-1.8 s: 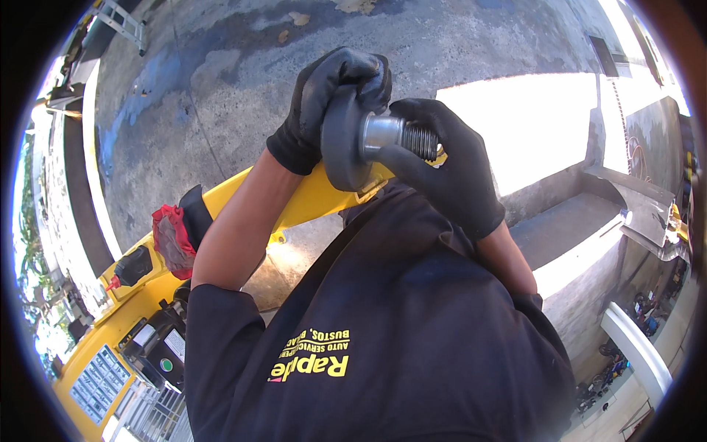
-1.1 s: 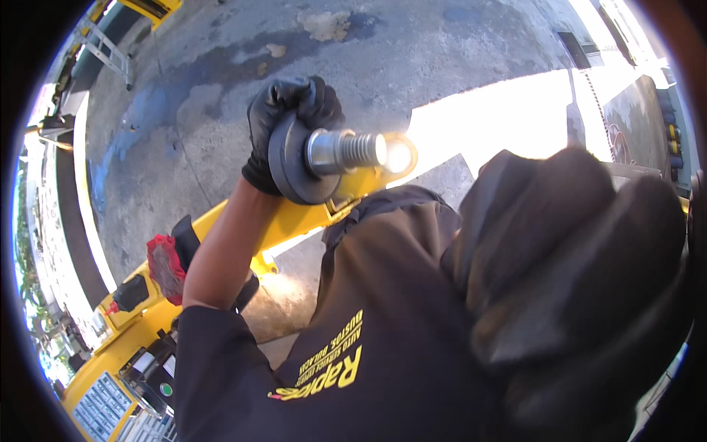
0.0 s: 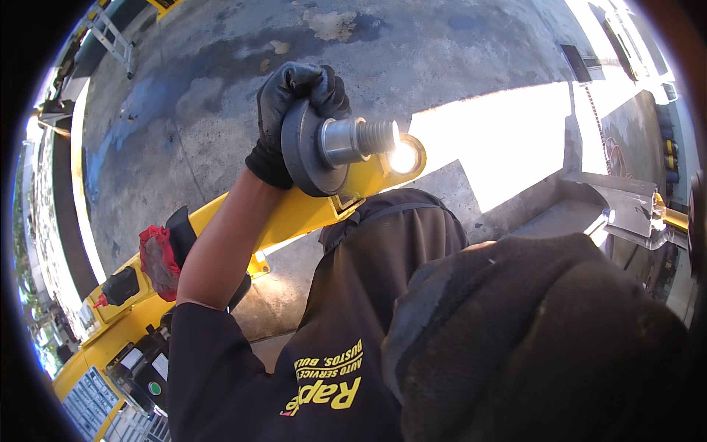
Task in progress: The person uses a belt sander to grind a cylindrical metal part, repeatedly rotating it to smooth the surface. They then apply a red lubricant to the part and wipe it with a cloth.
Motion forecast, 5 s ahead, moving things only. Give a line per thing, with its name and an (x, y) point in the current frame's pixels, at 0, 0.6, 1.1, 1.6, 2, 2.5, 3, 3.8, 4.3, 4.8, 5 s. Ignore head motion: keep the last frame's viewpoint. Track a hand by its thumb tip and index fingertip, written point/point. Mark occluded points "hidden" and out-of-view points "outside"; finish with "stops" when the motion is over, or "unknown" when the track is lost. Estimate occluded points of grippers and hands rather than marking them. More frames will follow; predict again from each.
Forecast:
round black lift pad with threaded metal stud: (329, 145) (328, 141) (330, 139) (346, 105) (309, 69) (283, 97) (245, 190) (242, 197) (247, 193) stops
black oil bottle with red nozzle: (118, 288) (118, 288) (118, 288) (118, 288) (118, 288) (98, 285) (359, 72) (280, 93) (294, 92) (301, 86) (304, 90)
left hand: (315, 67)/(314, 100) (307, 66)/(306, 96) (308, 65)/(307, 93) (290, 42)/(302, 53) (254, 45)/(265, 48) (247, 40)/(254, 53) (187, 150)/(208, 168) (179, 164)/(202, 178) (185, 163)/(216, 173) stops
right hand: (505, 413)/(513, 428) (505, 425)/(510, 440) (443, 384)/(423, 366) (304, 265)/(264, 201) (130, 299)/(100, 275) (116, 293)/(102, 273) (333, 110)/(353, 49) (300, 100)/(304, 49) (327, 84)/(314, 63) (327, 54)/(301, 47) (319, 59)/(304, 46)

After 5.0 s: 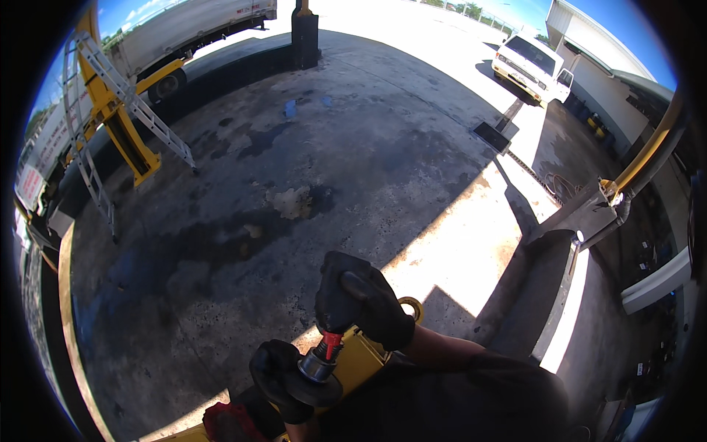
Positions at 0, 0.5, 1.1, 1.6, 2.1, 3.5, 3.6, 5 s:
black oil bottle with red nozzle: (339, 296) (333, 303) (330, 305) (328, 306) (330, 305) (342, 304) (341, 305) (356, 290)
left hand: (257, 355)/(281, 362) (290, 369)/(275, 348) (283, 367)/(267, 356) (290, 357)/(292, 364) (298, 354)/(295, 363) (266, 358)/(292, 372) (266, 359)/(291, 372) (265, 354)/(289, 364)
right hand: (346, 276)/(327, 266) (330, 285)/(322, 278) (324, 285)/(313, 268) (323, 288)/(313, 280) (324, 288)/(312, 278) (344, 296)/(325, 280) (345, 297)/(325, 276) (362, 277)/(343, 252)

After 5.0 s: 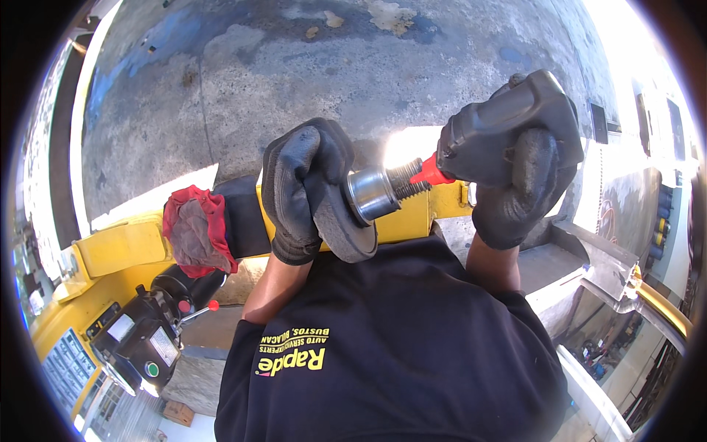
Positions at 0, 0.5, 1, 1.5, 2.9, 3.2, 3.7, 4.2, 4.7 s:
round black lift pad with threaded metal stud: (360, 200) (376, 200) (384, 175) (385, 165) (358, 201) (359, 198) (358, 193) (357, 198) (362, 199)
black oil bottle with red nozzle: (503, 135) (511, 56) (170, 76) (122, 248) stops
left hand: (300, 138)/(325, 170) (349, 138)/(360, 145) (328, 109)/(351, 102) (327, 108)/(347, 97) (311, 133)/(327, 163) (318, 147)/(327, 130) (299, 140)/(315, 123) (294, 135)/(320, 136) (290, 131)/(317, 160)
right hand: (541, 130)/(522, 79) (527, 51)/(492, 43) (195, 54)/(181, 38) (137, 231)/(122, 222) (383, 223)/(383, 178) (385, 223)/(382, 162) (383, 213)/(378, 165) (389, 219)/(388, 172) (394, 218)/(392, 169)

